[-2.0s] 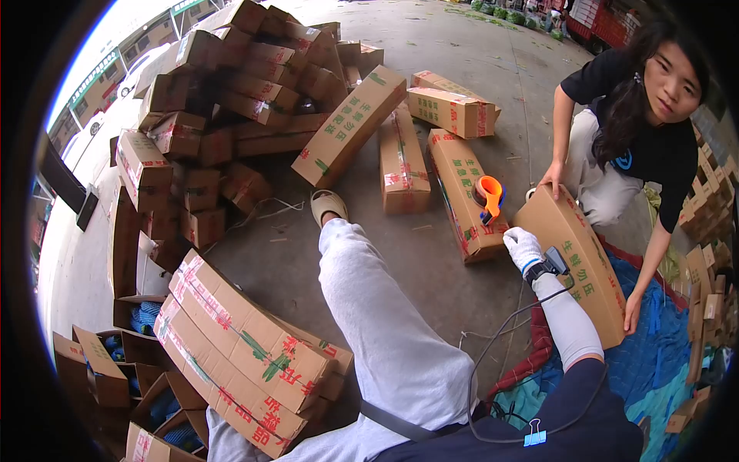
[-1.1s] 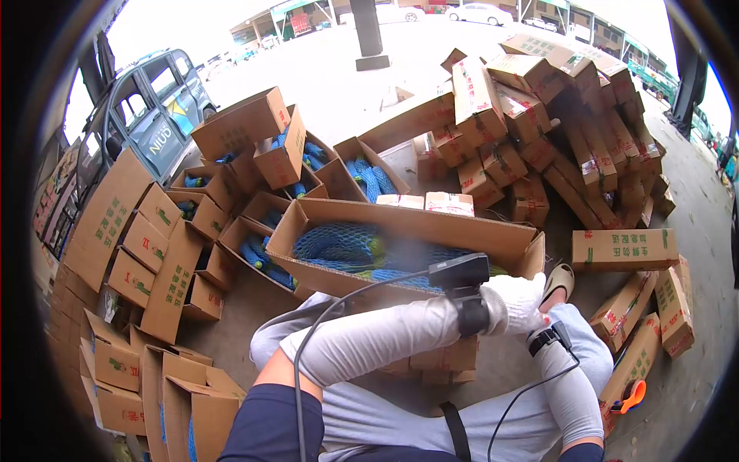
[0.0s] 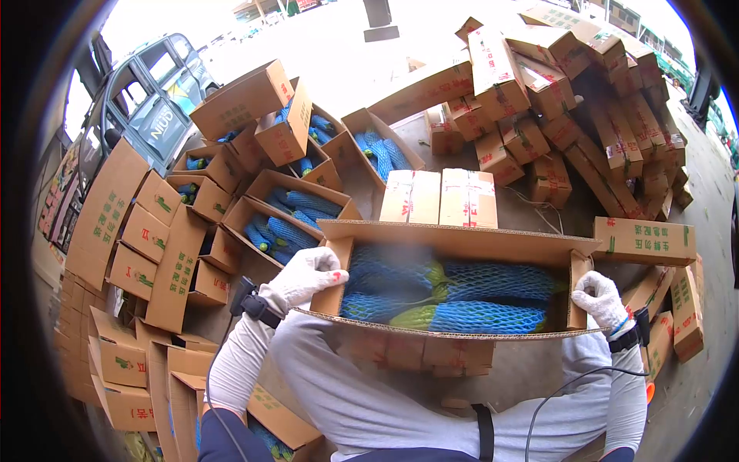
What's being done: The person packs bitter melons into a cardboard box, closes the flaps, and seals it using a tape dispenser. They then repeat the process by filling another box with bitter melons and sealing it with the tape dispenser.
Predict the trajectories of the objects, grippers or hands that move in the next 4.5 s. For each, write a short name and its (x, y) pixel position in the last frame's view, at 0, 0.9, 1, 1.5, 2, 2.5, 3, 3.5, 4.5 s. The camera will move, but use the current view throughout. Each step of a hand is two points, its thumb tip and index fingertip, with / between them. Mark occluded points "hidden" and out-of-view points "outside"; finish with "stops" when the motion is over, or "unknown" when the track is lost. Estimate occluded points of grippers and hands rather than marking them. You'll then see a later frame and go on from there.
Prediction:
long cardboard box of bitter melons: (453, 283) (448, 277) (447, 285) (482, 292) (486, 298) (428, 289) (398, 281) (379, 281) (366, 296)
orange and blue tape dispenser: (649, 392) (649, 392) (649, 392) (649, 392) (632, 390) (459, 266) (444, 249) (453, 268) (490, 277)
left hand: (338, 273)/(333, 271) (413, 250)/(409, 213) (405, 276)/(404, 242) (421, 283)/(431, 244) (436, 285)/(432, 247) (426, 289)/(419, 249) (422, 290)/(413, 251) (360, 268)/(394, 257) (259, 250)/(272, 243)
right hand: (580, 291)/(581, 288) (509, 274)/(521, 227) (499, 290)/(506, 246) (588, 329)/(588, 316) (628, 397)/(637, 394) (496, 262)/(488, 258) (468, 246)/(476, 253) (472, 272)/(483, 271) (509, 281)/(517, 275)

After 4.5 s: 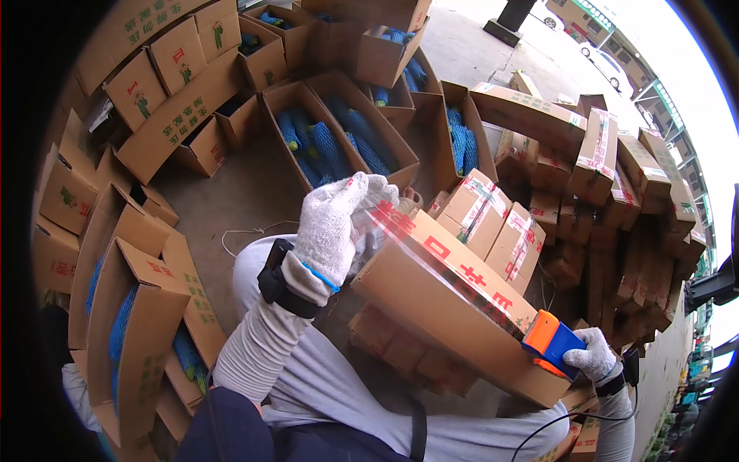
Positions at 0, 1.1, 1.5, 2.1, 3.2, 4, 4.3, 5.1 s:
long cardboard box of bitter melons: (456, 306) (489, 325) (499, 340) (496, 345) (561, 371) (487, 332) (472, 333) (464, 345)
orange and blue tape dispenser: (554, 344) (535, 336) (585, 391) (550, 387) (560, 453) (515, 430) (484, 418) (606, 296)
left hand: (360, 175)/(380, 178) (493, 287)/(504, 259) (500, 290)/(508, 263) (513, 293)/(501, 260) (583, 415)/(578, 427) (579, 331)/(569, 324) (559, 332)/(556, 328) (582, 294)/(567, 298)
right hand: (563, 355)/(556, 348) (518, 330)/(543, 334) (577, 394)/(581, 398) (544, 392)/(542, 388) outside/(549, 452) (507, 444)/(502, 438) (472, 418)/(471, 405) (594, 281)/(601, 272)

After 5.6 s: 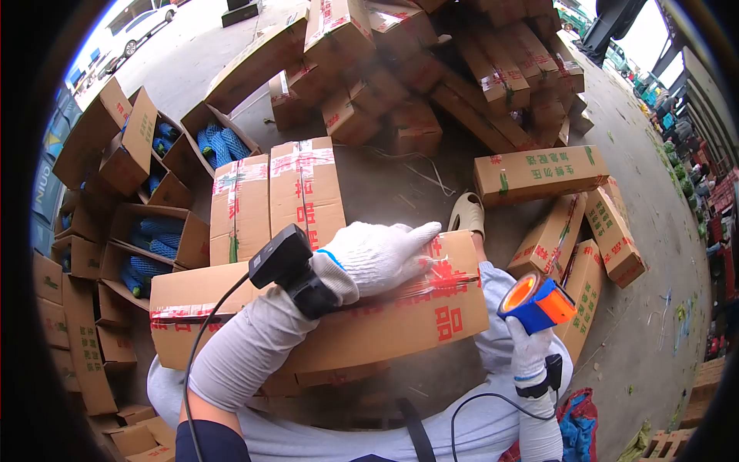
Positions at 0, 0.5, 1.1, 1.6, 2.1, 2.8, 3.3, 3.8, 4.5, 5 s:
long cardboard box of bitter melons: (321, 306) (295, 273) (321, 266) (315, 286) (315, 286) (338, 316) (338, 328) (335, 314) (370, 247) hidden
orange and blue tape dispenser: (536, 304) (402, 219) (554, 354) (495, 390) (494, 376) (472, 238) (455, 171) (459, 252) (453, 288) (450, 306)
left hand: (418, 257)/(417, 232) (199, 391)/(194, 353) (490, 356)/(511, 323) (502, 414)/(514, 370) (503, 302)/(505, 308) (450, 240)/(457, 231) (427, 169)/(405, 173) (463, 211)/(469, 218) (173, 252)/(229, 241) (318, 208)/(331, 191)
right hand: (503, 321)/(515, 306) (382, 251)/(389, 240) (551, 370)/(543, 354) (486, 422)/(480, 393) (487, 411)/(485, 394) (422, 359)/(418, 338) (458, 156)/(443, 147) (470, 244)/(462, 224) (501, 209)/(496, 200) (441, 307)/(432, 303)

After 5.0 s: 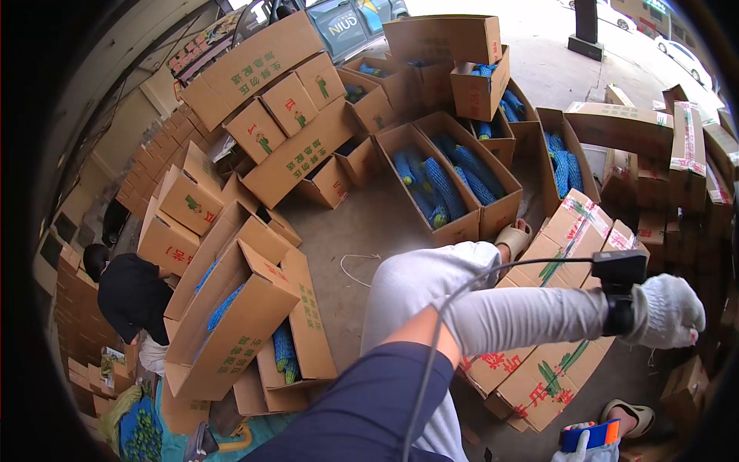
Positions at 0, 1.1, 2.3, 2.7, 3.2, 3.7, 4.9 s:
orange and blue tape dispenser: (590, 437) (584, 410) hidden hidden hidden hidden hidden
long cardboard box of bitter melons: (427, 185) (383, 228) (614, 325) (603, 346) (567, 357) (585, 349) (616, 349)
bitter melon in blue foam net: hidden (390, 200) (601, 276) (619, 323) (577, 297) (587, 295) (589, 319)
left hand: (686, 334)/(690, 329) (353, 276)/(346, 262) (559, 365)/(565, 362) (585, 312)/(615, 290) (535, 287)/(582, 273) (563, 290)/(602, 276) (565, 296)/(605, 301)
right hand: (586, 432)/(587, 423) (563, 413)/(564, 410) (617, 435)/(618, 426) unknown

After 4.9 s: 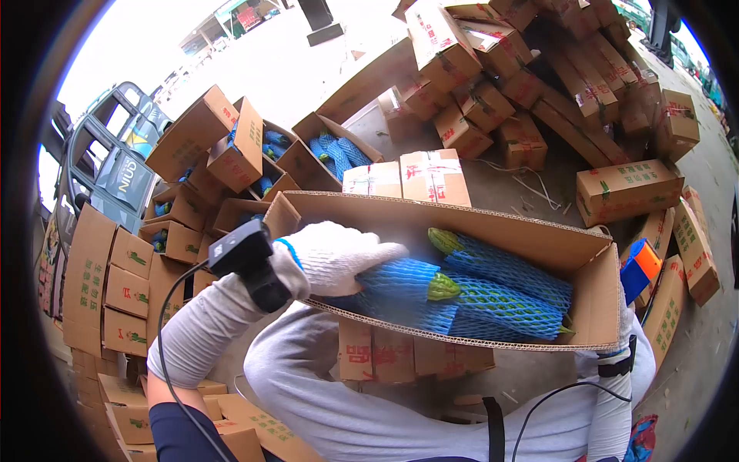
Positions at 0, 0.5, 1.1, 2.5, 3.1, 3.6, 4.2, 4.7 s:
orange and blue tape dispenser: (639, 270) (633, 275) (635, 269) (626, 274) (636, 270) (634, 235) (564, 244) (571, 243)
long cardboard box of bitter melons: (445, 275) (444, 293) (434, 287) (447, 289) (448, 282) (462, 281) (395, 294) (409, 279)
bitter melon in blue foam net: (390, 281) (368, 285) (398, 286) (391, 284) (383, 284) stops
left hand: (356, 283)/(399, 249) (376, 308)/(370, 294) (369, 292)/(395, 256) (402, 293)/(432, 269) (419, 251)/(429, 240) (420, 267)/(442, 243) (307, 303)/(292, 301) (327, 343)/(316, 296)
right hand: (615, 281)/(606, 271) (611, 290)/(602, 279) (610, 288)/(599, 276) (614, 304)/(594, 293) (617, 282)/(611, 276) (650, 253)/(625, 234) (585, 261)/(562, 246) (594, 263)/(568, 240)

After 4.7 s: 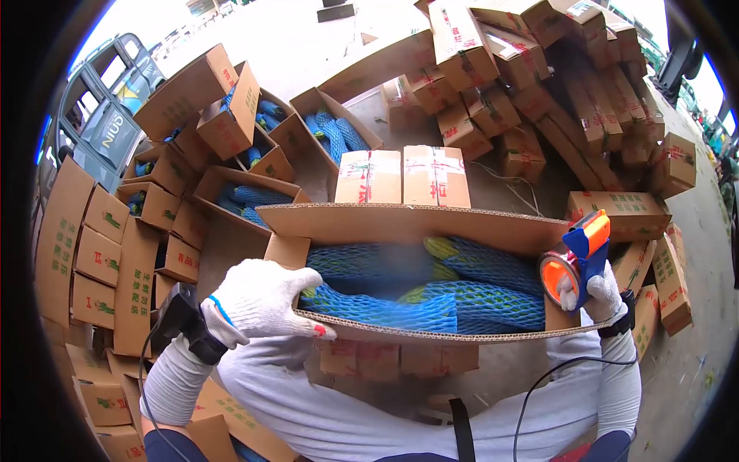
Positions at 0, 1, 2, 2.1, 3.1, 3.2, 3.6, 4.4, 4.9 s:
orange and blue tape dispenser: (575, 261) (520, 296) (527, 299) (527, 298) (528, 296) (528, 296) (533, 300) (448, 270) (442, 280)
long cardboard box of bitter melons: (421, 277) (430, 291) (439, 289) (442, 288) (442, 290) (442, 290) (420, 304) (388, 298) (351, 307)
left hand: (326, 338)/(314, 284) (429, 251)/(432, 225) (434, 283)/(417, 249) (437, 277)/(415, 246) (458, 244)/(459, 230) (484, 211)/(481, 170) (456, 330)/(452, 272) (375, 308)/(377, 273) (345, 295)/(396, 257)
right hand: (596, 283)/(570, 257) (527, 330)/(506, 288) (528, 333)/(509, 296) (530, 334)/(509, 294) (537, 330)/(511, 293) (535, 327)/(510, 292) (560, 317)/(532, 282) (466, 278)/(455, 283) (456, 289)/(449, 284)

